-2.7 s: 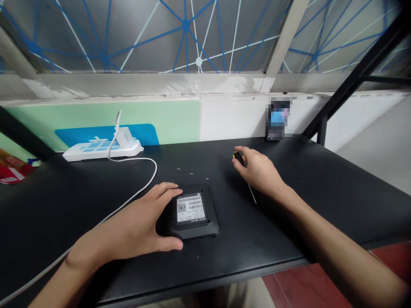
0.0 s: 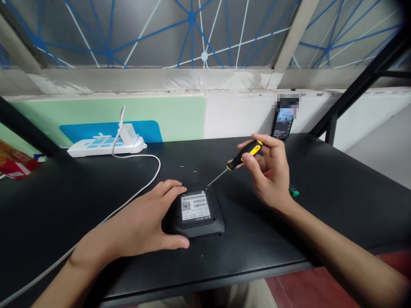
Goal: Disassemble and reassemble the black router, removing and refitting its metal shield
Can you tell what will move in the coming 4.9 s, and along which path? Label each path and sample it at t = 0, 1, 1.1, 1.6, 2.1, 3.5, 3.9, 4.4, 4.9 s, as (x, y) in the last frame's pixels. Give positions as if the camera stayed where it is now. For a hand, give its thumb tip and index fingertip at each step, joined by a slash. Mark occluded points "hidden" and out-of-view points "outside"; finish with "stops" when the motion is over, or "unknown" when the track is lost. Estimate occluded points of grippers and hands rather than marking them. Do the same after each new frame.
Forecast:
black and yellow screwdriver: (234, 164) (219, 162) (219, 161) (221, 161) (222, 160) (228, 167) (230, 175) stops
black router with white label: (197, 210) (197, 210) (197, 211) (197, 211) (196, 210) (193, 204) stops
small silver screw: (195, 171) (194, 172) (195, 172) (195, 173) (194, 171) (203, 194) (211, 209) stops
left hand: (186, 241)/(188, 191) (185, 241)/(188, 190) (185, 241)/(187, 191) (185, 240)/(188, 190) (185, 239)/(189, 191) (182, 229)/(182, 185) stops
right hand: (244, 155)/(252, 138) (226, 164)/(237, 151) (227, 164)/(238, 151) (229, 163)/(240, 149) (231, 160)/(242, 147) (239, 151)/(242, 142) (237, 156)/(236, 144) (236, 157)/(235, 145) (239, 159)/(238, 146)

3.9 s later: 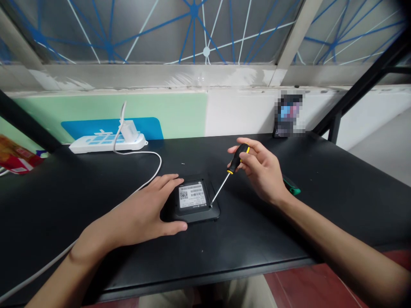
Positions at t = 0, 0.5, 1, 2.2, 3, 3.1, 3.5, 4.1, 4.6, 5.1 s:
black and yellow screwdriver: (231, 171) (230, 172) (231, 173) (234, 171) (232, 172) (232, 172) (233, 172) (223, 155) (204, 156) (205, 156)
left hand: (183, 223)/(183, 181) (182, 224)/(182, 181) (182, 224)/(182, 181) (183, 223)/(183, 181) (183, 223)/(183, 180) (183, 224)/(182, 181) (200, 234)/(212, 208) (195, 223)/(201, 200) (183, 231)/(176, 177) (183, 229)/(175, 177)
right hand: (238, 153)/(238, 141) (237, 154)/(236, 142) (240, 155)/(240, 142) (243, 153)/(244, 140) (237, 155)/(240, 140) (237, 156)/(241, 140) (238, 156)/(241, 139) (228, 155)/(243, 145) (207, 156)/(217, 147) (208, 155)/(219, 147)

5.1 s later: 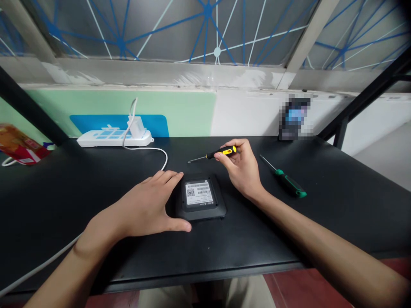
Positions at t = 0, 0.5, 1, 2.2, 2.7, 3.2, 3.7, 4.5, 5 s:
black and yellow screwdriver: (213, 155) (217, 158) (213, 170) (206, 178) (205, 180) (210, 178) (211, 177) (239, 153) (238, 154)
small silver screw: (189, 163) (189, 173) (186, 195) (181, 203) (179, 205) (186, 203) (188, 203) hidden hidden
left hand: (189, 226)/(182, 175) (189, 226)/(183, 177) (190, 226)/(184, 176) (191, 226)/(187, 177) (191, 226)/(185, 177) (190, 226)/(185, 176) (188, 196)/(187, 177) (191, 232)/(187, 176) (196, 229)/(194, 178)
right hand: (216, 154)/(226, 146) (226, 149)/(232, 140) (223, 154)/(225, 146) (215, 161)/(216, 153) (213, 165)/(214, 159) (217, 160)/(218, 158) (217, 161)/(218, 155) (247, 137)/(254, 129) (245, 139)/(251, 128)

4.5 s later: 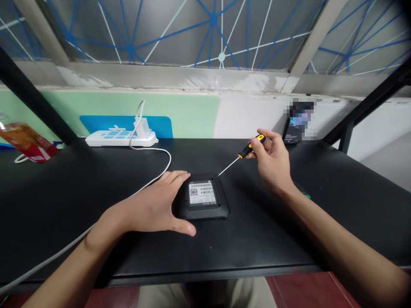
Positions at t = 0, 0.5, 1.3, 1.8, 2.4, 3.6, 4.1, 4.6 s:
right hand: (250, 139)/(257, 132) (248, 140)/(254, 130) (257, 142)/(256, 119) (259, 140)/(254, 123) (249, 141)/(252, 130) (254, 144)/(262, 119) (260, 142)/(259, 120) (249, 144)/(256, 128)

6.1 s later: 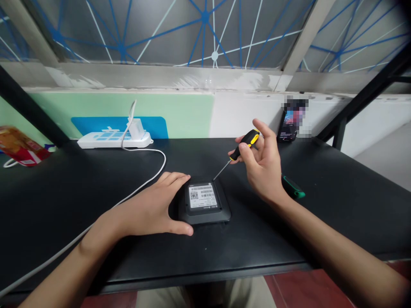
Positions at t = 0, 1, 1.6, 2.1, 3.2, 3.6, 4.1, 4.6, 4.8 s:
black and yellow screwdriver: (235, 155) (237, 164) (235, 165) (236, 165) (236, 165) (239, 168) (236, 165) stops
black router with white label: (204, 200) hidden (203, 193) stops
right hand: (240, 147)/(253, 120) (237, 150)/(246, 126) (247, 146)/(245, 129) (241, 149)/(245, 131) (252, 145)/(246, 127) (240, 150)/(245, 134) (246, 148)/(249, 123) (250, 146)/(249, 124) (244, 147)/(249, 126)

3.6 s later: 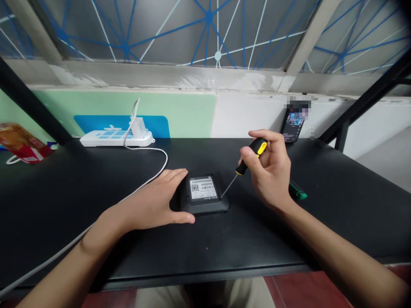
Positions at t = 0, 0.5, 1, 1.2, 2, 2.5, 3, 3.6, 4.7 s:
black and yellow screwdriver: (242, 168) (239, 165) (239, 166) (238, 165) (238, 167) (239, 166) (227, 168) (217, 170) (218, 173)
black router with white label: (204, 192) (204, 192) (204, 192) (203, 191) (203, 192) (204, 192) (210, 196) stops
left hand: (194, 218)/(189, 173) (195, 220)/(189, 173) (194, 220)/(188, 172) (194, 219)/(190, 173) (195, 219)/(191, 173) (195, 219)/(193, 173) (202, 225)/(197, 175) stops
right hand: (243, 150)/(249, 133) (249, 148)/(253, 123) (253, 146)/(252, 124) (247, 147)/(252, 126) (246, 148)/(246, 129) (245, 147)/(250, 125) (238, 152)/(245, 133) (229, 159)/(230, 135) (223, 167)/(230, 140)

